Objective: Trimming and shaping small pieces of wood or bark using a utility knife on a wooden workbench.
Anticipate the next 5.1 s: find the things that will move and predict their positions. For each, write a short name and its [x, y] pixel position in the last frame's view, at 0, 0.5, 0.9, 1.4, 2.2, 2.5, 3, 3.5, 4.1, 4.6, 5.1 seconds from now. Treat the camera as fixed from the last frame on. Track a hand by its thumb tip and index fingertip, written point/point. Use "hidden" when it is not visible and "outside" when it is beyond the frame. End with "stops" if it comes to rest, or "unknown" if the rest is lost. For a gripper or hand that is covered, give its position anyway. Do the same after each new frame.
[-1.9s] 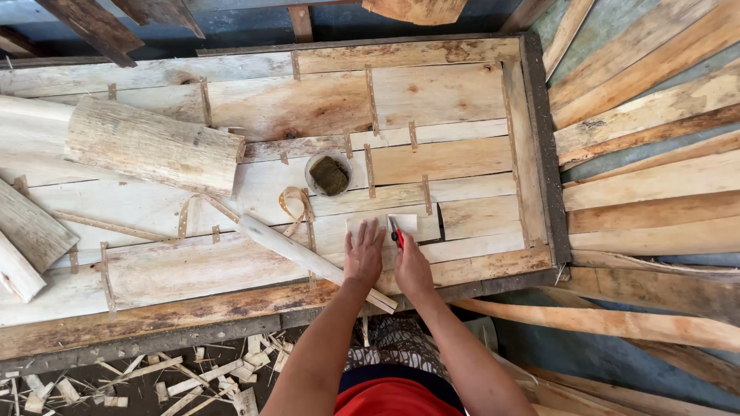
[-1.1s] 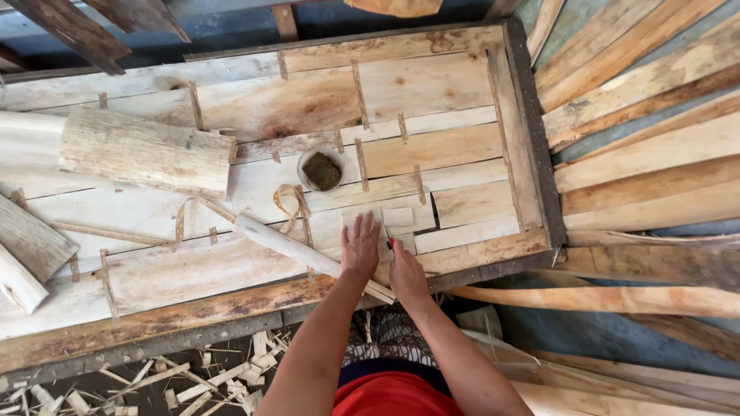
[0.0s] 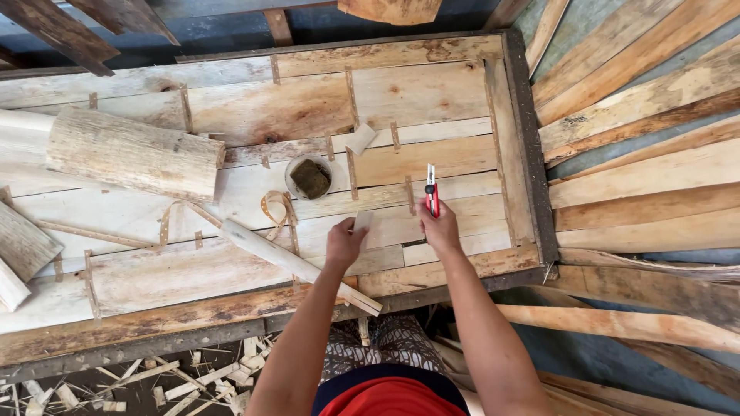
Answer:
red utility knife: [432, 194] [452, 201] [443, 200] [446, 198] [450, 198] [451, 197] [450, 197] [448, 197] [459, 202] [442, 212] [441, 212]
small pale veneer rectangle: [363, 221] [434, 216] [426, 217] [429, 214] [430, 214] [431, 214] [430, 213] [429, 213] [426, 212] stops
left hand: [366, 227]/[361, 225] [418, 221]/[417, 206] [420, 230]/[421, 206] [422, 225]/[424, 202] [424, 230]/[425, 201] [425, 230]/[424, 201] [423, 229]/[421, 203] [423, 227]/[428, 204] stops
right hand: [418, 204]/[418, 203] [440, 214]/[442, 212] [432, 214]/[439, 209] [434, 208]/[438, 203] [435, 208]/[441, 203] [436, 206]/[442, 203] [434, 207]/[440, 204] [432, 207]/[441, 204] [453, 207]/[450, 205] [448, 231]/[451, 203] [444, 229]/[448, 202]

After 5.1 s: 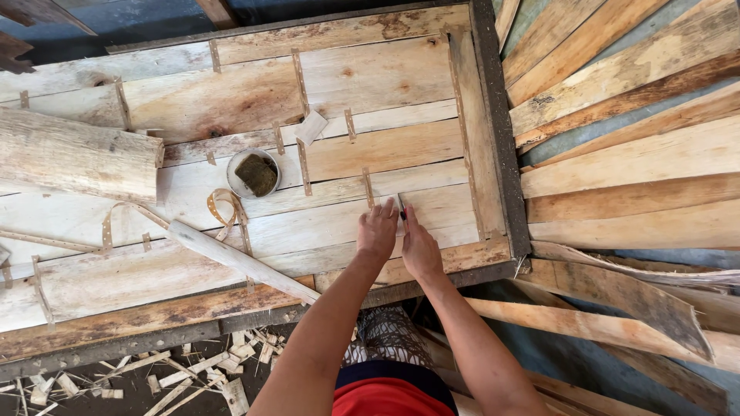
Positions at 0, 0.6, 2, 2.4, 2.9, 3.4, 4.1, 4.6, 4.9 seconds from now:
red utility knife: [404, 214] [403, 221] [404, 215] [403, 215] [402, 218] [408, 245] [402, 217] [401, 221] [405, 238]
right hand: [408, 233]/[412, 203] [409, 247]/[411, 214] [408, 230]/[413, 202] [406, 229]/[412, 202] [406, 233]/[408, 206] [411, 265]/[415, 236] [407, 233]/[412, 204] [406, 239]/[410, 209] [411, 257]/[412, 228]

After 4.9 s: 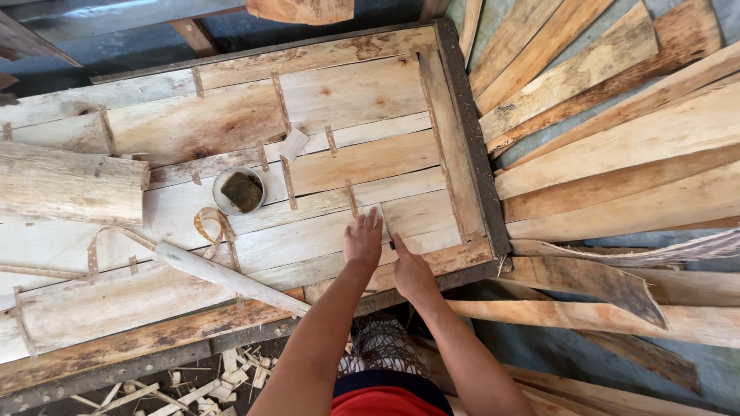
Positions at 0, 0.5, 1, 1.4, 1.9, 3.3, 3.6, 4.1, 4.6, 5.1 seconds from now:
red utility knife: [391, 242] [394, 249] [393, 254] [394, 256] [392, 232] [400, 214] [393, 214] [411, 209] [406, 207] [404, 203]
small pale veneer rectangle: [372, 215] [373, 215] [371, 215] [370, 215] [370, 216] [373, 216] [374, 217] [347, 216] stops
left hand: [375, 240]/[378, 217] [375, 240]/[379, 217] [373, 240]/[378, 218] [374, 240]/[378, 218] [373, 242]/[379, 219] [378, 225]/[361, 206] [386, 223]/[365, 214] [353, 223]/[329, 206] [381, 225]/[371, 224] [379, 219]/[372, 223]
right hand: [398, 259]/[397, 231] [398, 269]/[400, 240] [398, 271]/[400, 242] [399, 272]/[400, 245] [399, 249]/[400, 222] [396, 222]/[396, 209] [389, 225]/[389, 207] [405, 216]/[406, 211] [397, 214]/[406, 214] [392, 211]/[404, 216]

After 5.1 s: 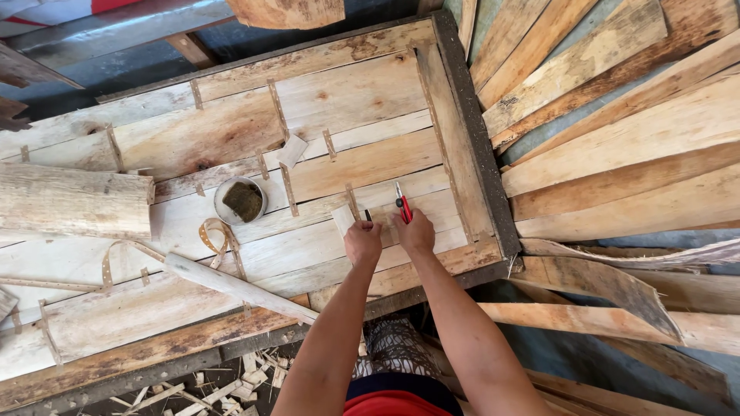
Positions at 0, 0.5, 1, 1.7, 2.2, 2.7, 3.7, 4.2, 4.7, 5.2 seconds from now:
red utility knife: [404, 206] [400, 207] [405, 208] [366, 220] [391, 217] [393, 210] [389, 212] [387, 218] [388, 217] [344, 217]
small pale veneer rectangle: [342, 220] [342, 220] [342, 220] [341, 229] [364, 231] [368, 229] [373, 230] [375, 231] [372, 233] hidden
grainy beige veneer piece: [375, 228] [360, 233] [364, 234] [280, 235] stops
left hand: [379, 223]/[372, 227] [369, 230]/[357, 225] [370, 251]/[351, 226] [341, 240]/[331, 231] [365, 247]/[356, 236] [370, 244]/[361, 223] [372, 246]/[368, 217] [354, 236]/[362, 223] [328, 258]/[325, 249] [274, 257]/[261, 238]
right hand: [391, 214]/[404, 218] [388, 216]/[400, 220] [391, 217]/[399, 223] [359, 233]/[365, 227] [381, 230]/[392, 230] [382, 225]/[395, 224] [378, 231]/[391, 220] [381, 237]/[391, 227] [378, 238]/[391, 231] [337, 231]/[343, 227]

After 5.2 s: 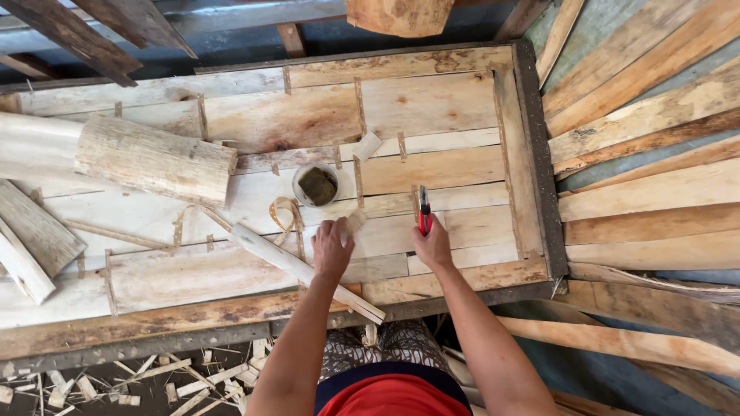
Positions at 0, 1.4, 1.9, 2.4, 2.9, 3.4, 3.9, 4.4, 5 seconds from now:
red utility knife: [424, 214] [421, 204] [441, 226] [442, 224] [443, 224] [444, 225] [436, 230] stops
grainy beige veneer piece: [350, 223] [274, 185] stops
left hand: [352, 238]/[343, 218] [405, 233]/[404, 230] [405, 245]/[403, 247] [405, 248]/[400, 248] [405, 249]/[401, 249] [407, 249]/[403, 248] [406, 255]/[404, 256] [408, 282]/[411, 251] [427, 284]/[417, 251]
right hand: [416, 226]/[421, 223] [412, 221]/[413, 213] [435, 241]/[438, 232] [435, 241]/[441, 232] [433, 240]/[440, 233] [433, 240]/[440, 234] [430, 242]/[442, 237] stops

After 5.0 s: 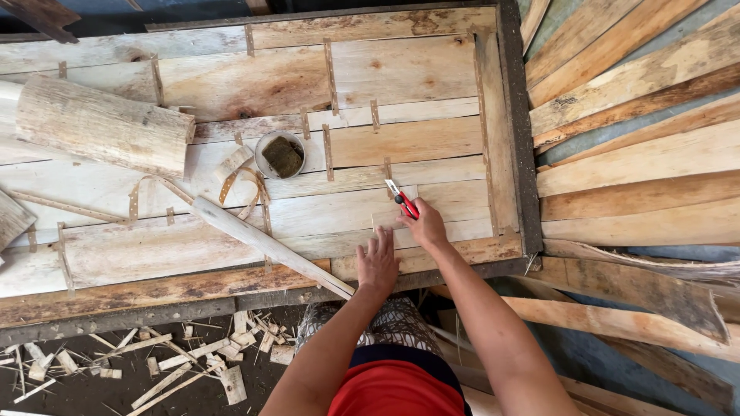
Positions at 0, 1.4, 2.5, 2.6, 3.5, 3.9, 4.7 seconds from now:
red utility knife: [404, 201] [397, 226] stops
right hand: [396, 217]/[410, 211] [410, 230]/[399, 220] [409, 231]/[397, 220] [407, 230]/[398, 220] [414, 227]/[404, 221] [419, 226]/[405, 219] [424, 226]/[408, 219]

